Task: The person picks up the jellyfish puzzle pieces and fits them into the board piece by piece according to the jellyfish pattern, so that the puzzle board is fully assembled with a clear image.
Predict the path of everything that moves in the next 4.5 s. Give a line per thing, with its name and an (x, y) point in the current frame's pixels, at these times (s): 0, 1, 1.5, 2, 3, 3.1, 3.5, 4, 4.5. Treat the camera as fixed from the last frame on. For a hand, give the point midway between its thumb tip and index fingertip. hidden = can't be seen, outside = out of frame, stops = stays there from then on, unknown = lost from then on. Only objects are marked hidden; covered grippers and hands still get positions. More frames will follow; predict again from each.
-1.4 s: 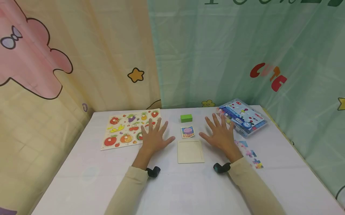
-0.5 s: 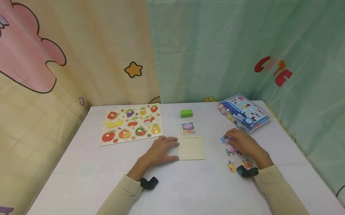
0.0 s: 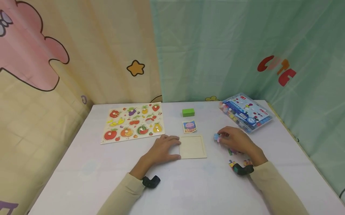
blue corner jigsaw piece: (217, 137) (183, 140) stops
pink jigsaw piece with jellyfish eyes: hidden (236, 139) (236, 139) (236, 139) (234, 139) (232, 138) (202, 138) (190, 140) (189, 140)
right hand: (217, 138) (184, 141) (183, 141) (233, 139) (236, 140) (233, 139) (203, 139) (191, 140) (191, 140)

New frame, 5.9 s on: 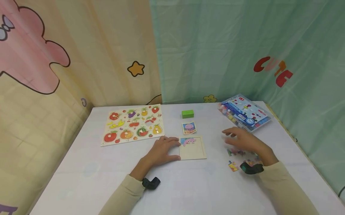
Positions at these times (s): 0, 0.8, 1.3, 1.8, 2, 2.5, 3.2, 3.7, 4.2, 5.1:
blue and pink corner jigsaw piece: hidden (246, 140) (241, 138) (205, 136) (198, 139) stops
green and pink jigsaw piece: (231, 152) (231, 152) (231, 152) (231, 152) (231, 152) (231, 152) (231, 152) (231, 152) (232, 152) (208, 142)
right hand: (223, 137) (249, 142) (244, 139) (207, 138) (200, 140) (198, 141) (197, 141) (223, 145) (232, 154) (209, 144)

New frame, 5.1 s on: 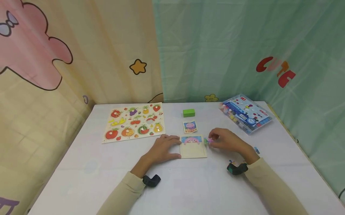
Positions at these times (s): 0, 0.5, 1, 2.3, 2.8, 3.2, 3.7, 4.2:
green and pink jigsaw piece: (209, 141) (186, 146) stops
right hand: (209, 143) (188, 147) (186, 147) (186, 143) (233, 149) (243, 153) (244, 152) (241, 149)

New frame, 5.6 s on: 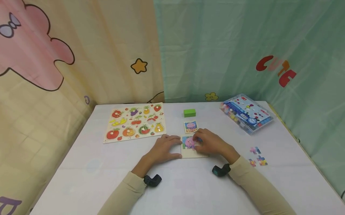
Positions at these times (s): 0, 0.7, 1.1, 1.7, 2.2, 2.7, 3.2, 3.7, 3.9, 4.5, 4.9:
pink and blue edge jigsaw piece: (256, 150) (256, 150) (256, 150) (255, 151) (255, 151) (254, 149) (254, 149) (247, 145) (233, 143) (200, 145) (200, 145)
right hand: (194, 146) (193, 146) (198, 143) (247, 149) (255, 153) (254, 150) (256, 150) (249, 147) (234, 144) (201, 147) (200, 147)

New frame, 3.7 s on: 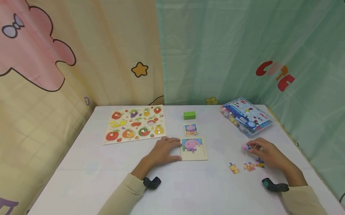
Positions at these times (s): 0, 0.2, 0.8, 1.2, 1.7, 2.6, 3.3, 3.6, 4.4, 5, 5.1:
pink and blue edge jigsaw piece: (246, 148) (232, 146) (200, 147) stops
yellow corner jigsaw piece: (234, 168) (234, 168) (234, 168) (234, 168) (234, 168) (234, 168) (234, 168) (234, 168) (234, 167) (231, 165) (227, 163)
right hand: (248, 149) (234, 146) (200, 149) (199, 150) (198, 149) (198, 150) (198, 145) (215, 155) (233, 169) (231, 167) (227, 166)

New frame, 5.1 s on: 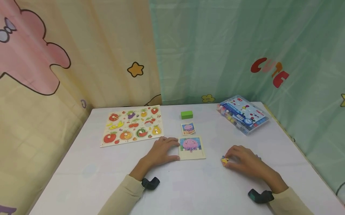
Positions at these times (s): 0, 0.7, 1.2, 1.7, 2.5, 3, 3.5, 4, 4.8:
yellow corner jigsaw piece: (225, 161) (185, 153) stops
orange and pink jigsaw piece: hidden (247, 163) (247, 163) (247, 163) (247, 163) (247, 163) (247, 162) (244, 160) (191, 153)
right hand: (225, 164) (185, 155) (184, 154) (184, 154) (206, 151) (245, 164) (247, 163) (246, 161) (194, 154)

